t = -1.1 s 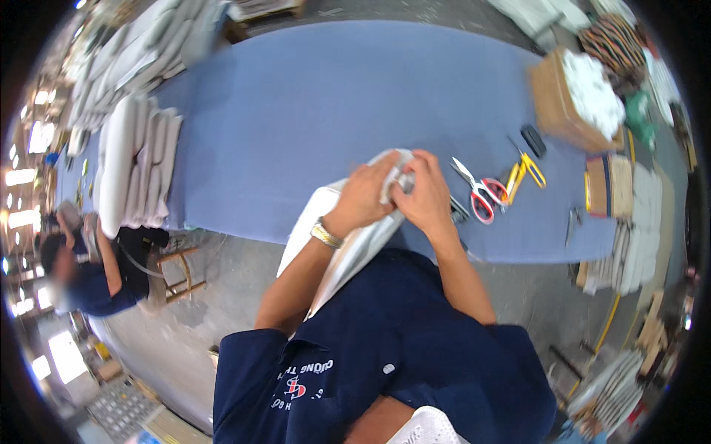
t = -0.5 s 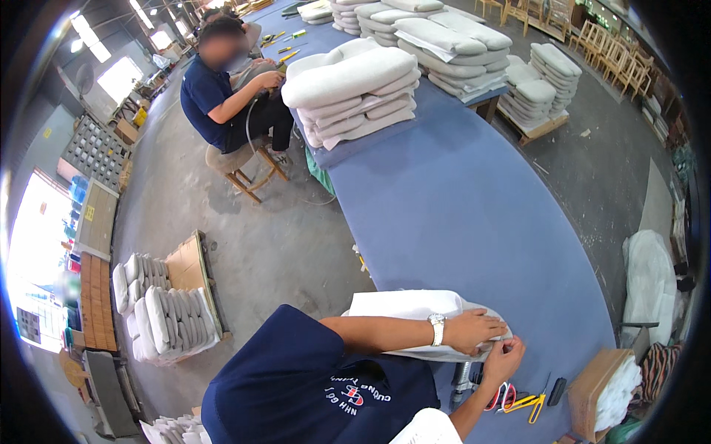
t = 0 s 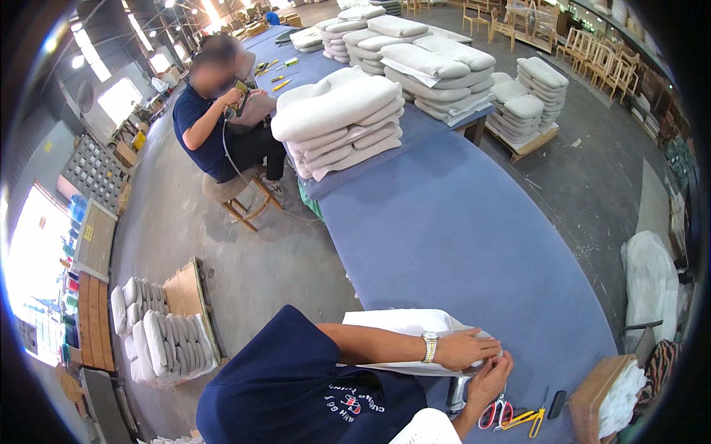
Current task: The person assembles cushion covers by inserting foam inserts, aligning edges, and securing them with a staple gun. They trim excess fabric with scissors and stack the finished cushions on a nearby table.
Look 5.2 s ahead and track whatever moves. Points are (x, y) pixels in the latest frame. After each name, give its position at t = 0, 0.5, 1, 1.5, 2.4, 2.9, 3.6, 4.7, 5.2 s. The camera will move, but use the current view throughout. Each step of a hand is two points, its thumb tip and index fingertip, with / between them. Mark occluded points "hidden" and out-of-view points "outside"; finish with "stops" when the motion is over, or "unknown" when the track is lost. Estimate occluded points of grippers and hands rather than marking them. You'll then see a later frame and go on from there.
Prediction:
light gray upholstered cushion: (413, 339) (414, 339) (408, 339) (404, 335) (406, 341) (404, 338) (411, 347) (412, 356) (429, 316)
silver pneumatic staple gun: (457, 394) (457, 394) (457, 390) (458, 386) (486, 390) (465, 393) (466, 394) (453, 399) (453, 399)
left hand: (466, 369)/(497, 352) (473, 360)/(491, 352) (470, 358)/(498, 347) (465, 355)/(490, 348) (462, 360)/(485, 355) (463, 361)/(486, 353) (462, 362)/(485, 355) (445, 358)/(457, 333) (342, 315)/(348, 315)
right hand: (491, 361)/(496, 360) (489, 361)/(491, 363) (490, 362)/(492, 359) (443, 389)/(466, 385) (482, 390)/(495, 383) (462, 390)/(473, 387) (464, 391)/(479, 389) (506, 372)/(501, 366) (482, 320)/(498, 303)

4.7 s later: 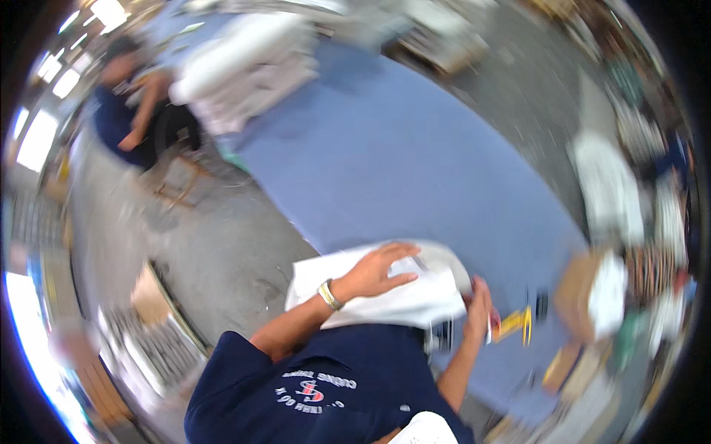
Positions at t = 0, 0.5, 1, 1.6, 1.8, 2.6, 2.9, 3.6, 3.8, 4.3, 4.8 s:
light gray upholstered cushion: (380, 285) (378, 245) (252, 229) (163, 271) (151, 272) (171, 292) (174, 306) (341, 308) (460, 241) (407, 200) (407, 200)
left hand: (412, 280)/(418, 250) (297, 260)/(304, 259) (181, 278)/(204, 275) (153, 334)/(163, 320) (143, 330)/(154, 319) (143, 318)/(155, 320) (139, 312)/(148, 315) (107, 251)/(124, 220) (196, 241)/(215, 223) (195, 293)/(194, 292) (191, 293)/(191, 296)
right hand: (481, 283)/(473, 278) (442, 233)/(454, 213) (220, 203)/(232, 194) (128, 242)/(133, 229) (118, 246)/(121, 232) (142, 273)/(155, 265) (173, 302)/(191, 300) (267, 410)/(292, 394) (365, 348)/(389, 326) (299, 265)/(297, 269) (325, 258)/(333, 259)

